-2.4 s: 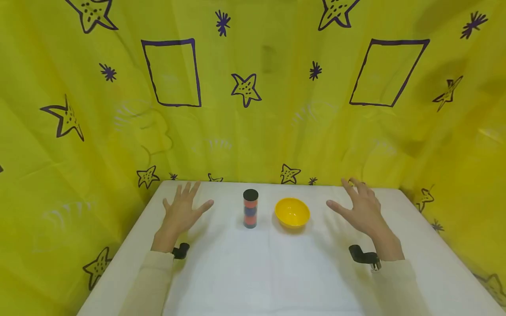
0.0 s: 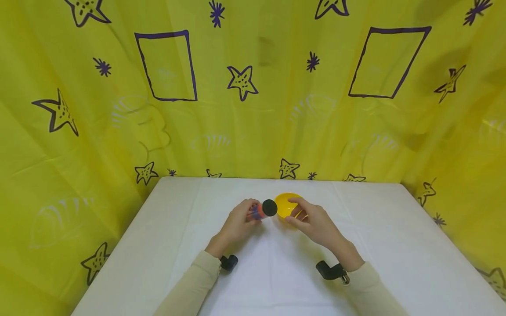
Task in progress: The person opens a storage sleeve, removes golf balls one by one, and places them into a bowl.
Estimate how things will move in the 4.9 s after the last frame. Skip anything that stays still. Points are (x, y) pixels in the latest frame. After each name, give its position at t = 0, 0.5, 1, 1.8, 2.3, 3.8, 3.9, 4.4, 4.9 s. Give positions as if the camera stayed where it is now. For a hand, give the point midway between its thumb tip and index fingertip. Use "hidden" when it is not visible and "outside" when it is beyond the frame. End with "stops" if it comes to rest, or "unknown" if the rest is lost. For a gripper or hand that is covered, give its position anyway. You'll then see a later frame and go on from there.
clear plastic sleeve: (259, 211) (265, 216) (265, 216) (264, 221) (263, 223) (260, 220) (260, 220) (259, 220) (251, 214)
black round cap: (270, 207) (280, 216) (283, 215) (283, 219) (281, 220) (280, 218) (282, 217) (285, 215) (290, 215)
orange golf ball: (263, 210) (271, 216) (274, 216) (274, 220) (272, 222) (272, 220) (272, 219) (272, 219) (262, 213)
blue golf ball: (256, 212) (261, 216) (261, 217) (261, 221) (259, 223) (258, 221) (259, 220) (258, 221) (248, 215)
orange golf ball: hidden hidden (252, 218) (252, 222) (250, 223) (245, 220) (246, 219) (244, 220) (237, 215)
left hand: (264, 215) (267, 219) (267, 219) (267, 223) (265, 226) (261, 224) (262, 224) (258, 225) (251, 219)
right hand: (291, 212) (283, 217) (285, 217) (285, 220) (283, 222) (282, 220) (283, 219) (289, 215) (295, 218)

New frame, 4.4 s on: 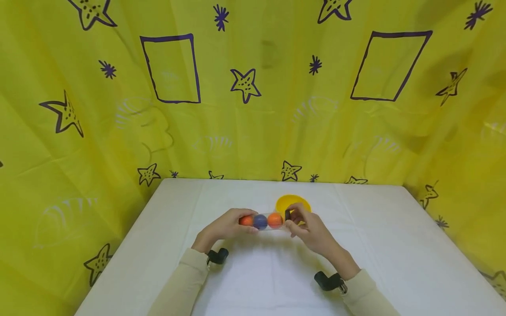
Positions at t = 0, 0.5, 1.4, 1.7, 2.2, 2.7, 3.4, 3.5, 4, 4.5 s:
clear plastic sleeve: (262, 221) (253, 216) (254, 207) (254, 206) (255, 205) (257, 207) (262, 212) stops
black round cap: (288, 216) (293, 217) (281, 239) (281, 240) (278, 245) stops
orange golf ball: (274, 220) (265, 215) (266, 205) (266, 203) (267, 202) (270, 205) (275, 212) (275, 213) (276, 217) (276, 218)
blue golf ball: (260, 222) (251, 217) (251, 207) (252, 206) (253, 205) (255, 207) (259, 212) stops
orange golf ball: (247, 221) (239, 217) (239, 209) (239, 208) (240, 207) (242, 208) (246, 211) stops
left hand: (261, 227) (253, 220) (256, 210) (256, 209) (257, 208) (259, 210) (264, 214) stops
right hand: (291, 216) (298, 220) (285, 241) (285, 242) (284, 244) (291, 222) (289, 215) (288, 215) stops

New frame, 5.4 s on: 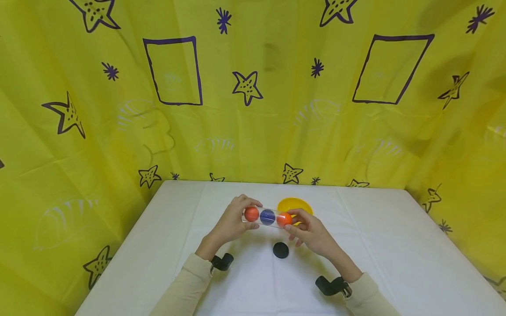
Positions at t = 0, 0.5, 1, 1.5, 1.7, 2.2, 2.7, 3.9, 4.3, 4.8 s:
clear plastic sleeve: (263, 216) (261, 215) (258, 210) stops
orange golf ball: (284, 219) (289, 220) (292, 217) (297, 214) (299, 214) (297, 206) (293, 204) (293, 207) (291, 211) (295, 219)
blue golf ball: (267, 217) (271, 215) (255, 210) (253, 210) stops
orange golf ball: (251, 213) (255, 213) (242, 211) stops
left hand: (264, 218) (262, 217) (259, 213) stops
right hand: (288, 221) (291, 222) (295, 218) (301, 216) (303, 215) (302, 208) (297, 203) (298, 208) (297, 209) (300, 201)

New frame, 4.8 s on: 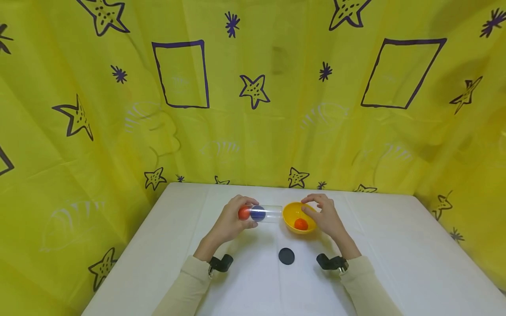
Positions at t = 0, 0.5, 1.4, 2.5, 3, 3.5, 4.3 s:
blue golf ball: (258, 212) (257, 212) (257, 212) (267, 212) (280, 214) (283, 213) (285, 211)
orange golf ball: (244, 212) (243, 212) (243, 211) (248, 210) (264, 212) (267, 212) (268, 210)
right hand: (306, 206) (292, 208) (284, 217) (285, 217) (286, 216) stops

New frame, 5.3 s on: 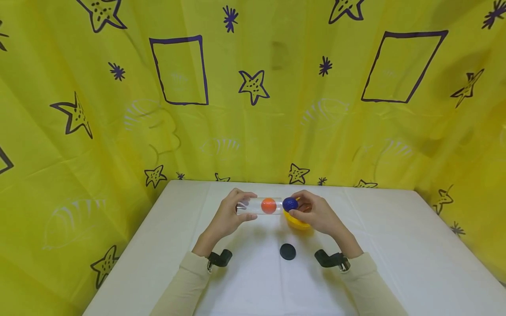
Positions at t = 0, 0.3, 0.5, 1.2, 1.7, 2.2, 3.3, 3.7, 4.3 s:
blue golf ball: (290, 205) (292, 203) (295, 201) (300, 200) (299, 203) (296, 208) (302, 219) stops
orange golf ball: (268, 205) (268, 205) (266, 205) (246, 205) stops
right hand: (295, 208) (297, 206) (299, 204) (304, 202) (304, 204) (301, 209) (304, 210) (306, 208) (297, 205)

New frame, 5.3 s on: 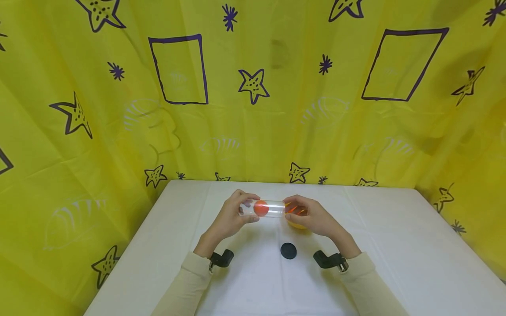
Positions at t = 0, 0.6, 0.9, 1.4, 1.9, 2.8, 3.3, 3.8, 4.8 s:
clear plastic sleeve: (263, 208) (262, 207) (261, 206) (260, 205) (260, 204) (261, 204) (261, 202) (258, 197) (255, 197)
orange golf ball: (261, 208) (286, 208) (290, 207) (296, 202) (301, 199) (309, 199) (309, 202) (308, 203) (305, 211)
right hand: (288, 212) (289, 211) (291, 209) (299, 204) (304, 200) (311, 198) (311, 201) (312, 202) (317, 201)

